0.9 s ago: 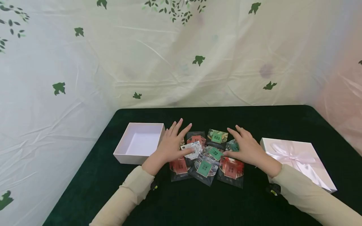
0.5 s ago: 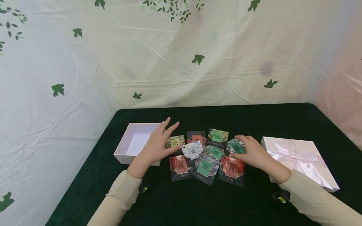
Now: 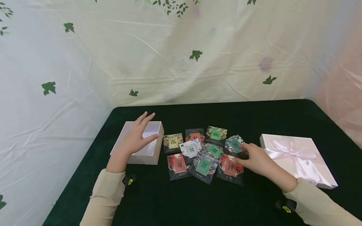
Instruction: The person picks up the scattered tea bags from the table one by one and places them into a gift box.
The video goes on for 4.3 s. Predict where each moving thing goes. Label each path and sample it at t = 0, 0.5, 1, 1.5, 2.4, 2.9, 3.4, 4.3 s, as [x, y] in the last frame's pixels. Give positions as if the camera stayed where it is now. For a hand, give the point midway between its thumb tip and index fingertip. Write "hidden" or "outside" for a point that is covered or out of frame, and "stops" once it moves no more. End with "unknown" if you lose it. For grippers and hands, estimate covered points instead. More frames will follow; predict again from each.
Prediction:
red tea bag: [230, 169] [230, 169] [230, 169] [231, 170] [231, 169] [231, 167] [229, 163] [215, 152]
left hand: [157, 124] [134, 122] [126, 128] [123, 131] [122, 135] stops
right hand: [236, 155] [236, 159] [235, 165] [234, 167] [236, 161] [239, 159] [238, 154] [222, 142]

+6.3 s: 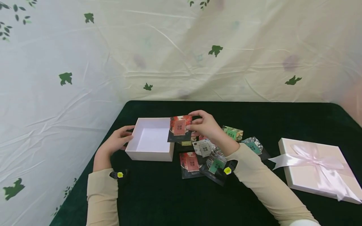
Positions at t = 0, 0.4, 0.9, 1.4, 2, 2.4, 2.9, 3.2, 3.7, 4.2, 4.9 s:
red tea bag: [180, 129] [171, 128] [161, 130] [155, 132] [161, 145] stops
right hand: [189, 120] [179, 120] [167, 121] [161, 123] [164, 124] [174, 121] [183, 125] [188, 128] [193, 130] [200, 137] [208, 149]

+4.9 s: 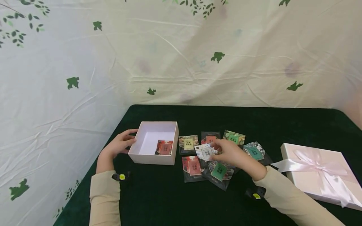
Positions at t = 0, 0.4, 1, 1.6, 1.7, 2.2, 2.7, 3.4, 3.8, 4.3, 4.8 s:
gray tea bag with green label: [219, 173] [219, 173] [219, 173] [220, 174] [219, 174] [219, 174] [218, 172] [217, 169] [216, 162] [206, 147] [190, 135]
right hand: [211, 153] [215, 158] [217, 167] [218, 165] [218, 164] [216, 163] [217, 163] [223, 158] [222, 150] [212, 135] [196, 124]

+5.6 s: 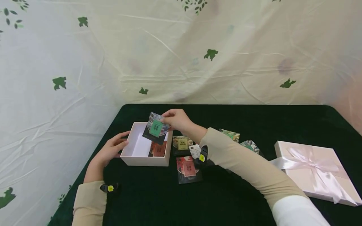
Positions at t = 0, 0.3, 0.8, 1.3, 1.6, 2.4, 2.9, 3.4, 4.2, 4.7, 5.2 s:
gray tea bag with green label: [156, 129] [152, 133] [149, 141] [155, 149] stops
right hand: [162, 118] [156, 125] [152, 133] [159, 129] [169, 124] [199, 129] [224, 129] [236, 134] [234, 137] [232, 136] [234, 140]

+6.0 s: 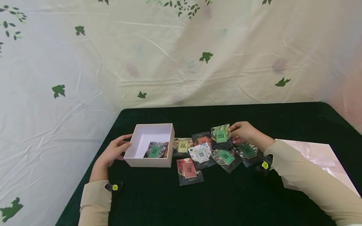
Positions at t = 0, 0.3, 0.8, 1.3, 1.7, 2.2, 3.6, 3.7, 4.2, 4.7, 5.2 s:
yellow-green tea bag with green label: [221, 136] [222, 134] [216, 134] [203, 128] [189, 129] [175, 129] [157, 148] stops
right hand: [230, 133] [230, 131] [225, 129] [213, 125] [199, 124] [184, 125] [166, 134] [166, 134] [176, 129] [189, 130] [204, 130]

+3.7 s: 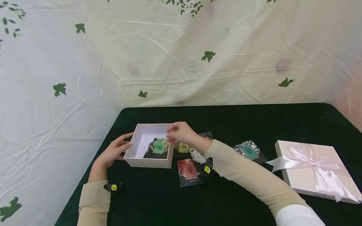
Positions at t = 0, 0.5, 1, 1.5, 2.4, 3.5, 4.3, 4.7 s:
right hand: [167, 134] [178, 129] [190, 130] [206, 131] [218, 135] [226, 151] [224, 153] [226, 150]

